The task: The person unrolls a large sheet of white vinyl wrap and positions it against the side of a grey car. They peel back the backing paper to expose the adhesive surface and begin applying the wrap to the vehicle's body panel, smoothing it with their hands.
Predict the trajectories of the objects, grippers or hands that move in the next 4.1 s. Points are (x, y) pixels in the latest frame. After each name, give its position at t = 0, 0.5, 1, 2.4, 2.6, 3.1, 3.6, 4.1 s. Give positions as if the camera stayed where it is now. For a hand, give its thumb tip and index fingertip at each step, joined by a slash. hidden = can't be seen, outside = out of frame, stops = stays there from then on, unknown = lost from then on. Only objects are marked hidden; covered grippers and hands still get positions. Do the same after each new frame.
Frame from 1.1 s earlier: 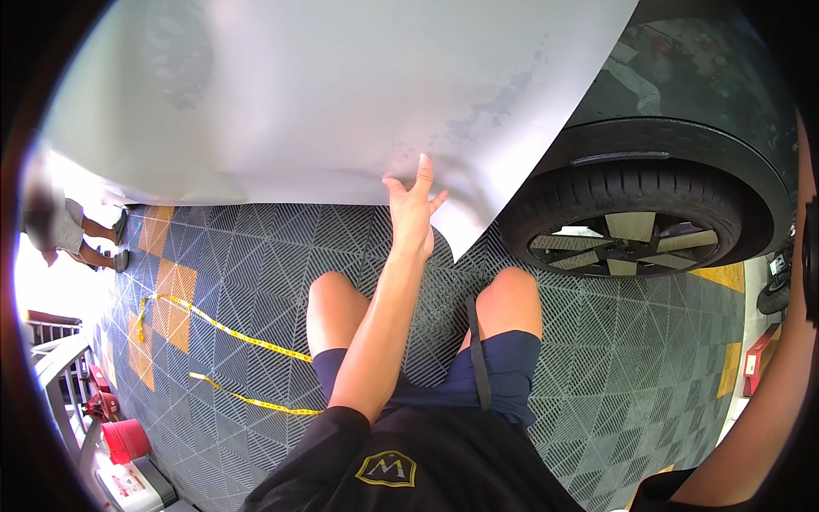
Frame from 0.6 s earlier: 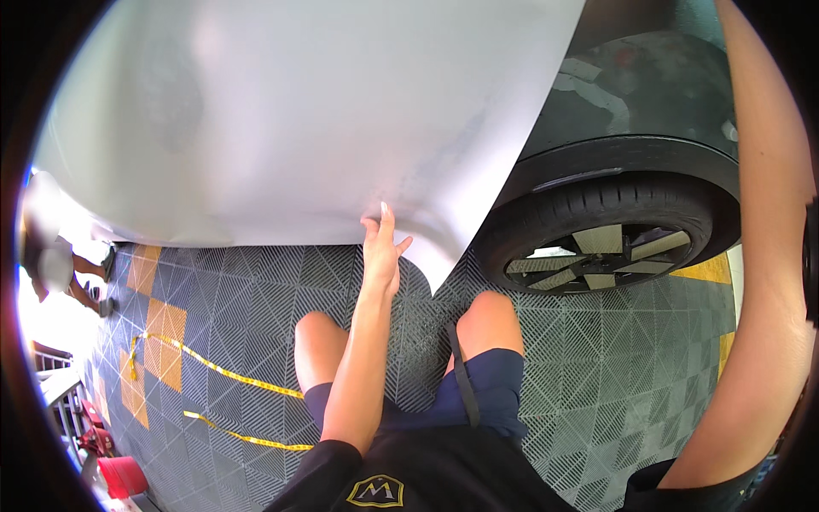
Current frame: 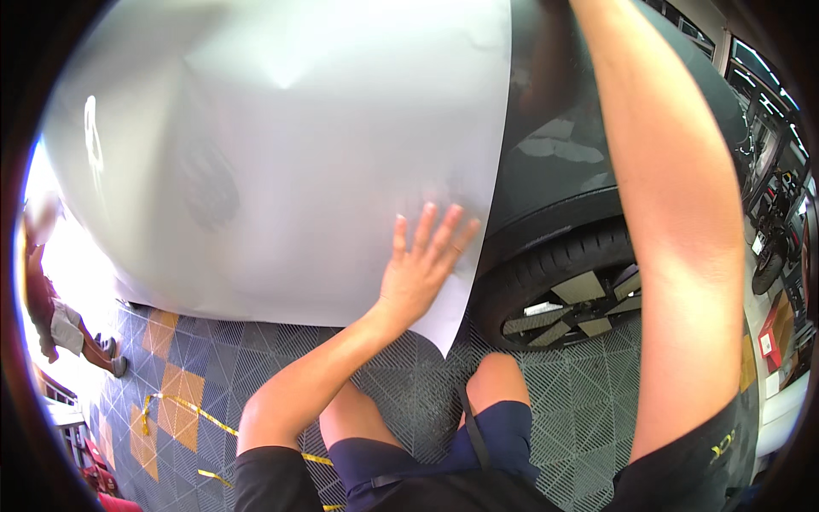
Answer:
large white vinyl wrap sheet: (282, 160) (265, 138) (266, 136) (298, 157) (295, 152) (254, 224) (251, 150) (268, 150)
left hand: (448, 267)/(468, 223) (457, 233)/(506, 222) (468, 244)/(507, 221) (469, 235)/(504, 211) (470, 236)/(506, 214) (471, 240)/(508, 218) (470, 237)/(511, 220) unknown
right hand: outside outside outside (481, 305)/(516, 321) (483, 315)/(517, 325) (480, 333)/(512, 334) outside outside

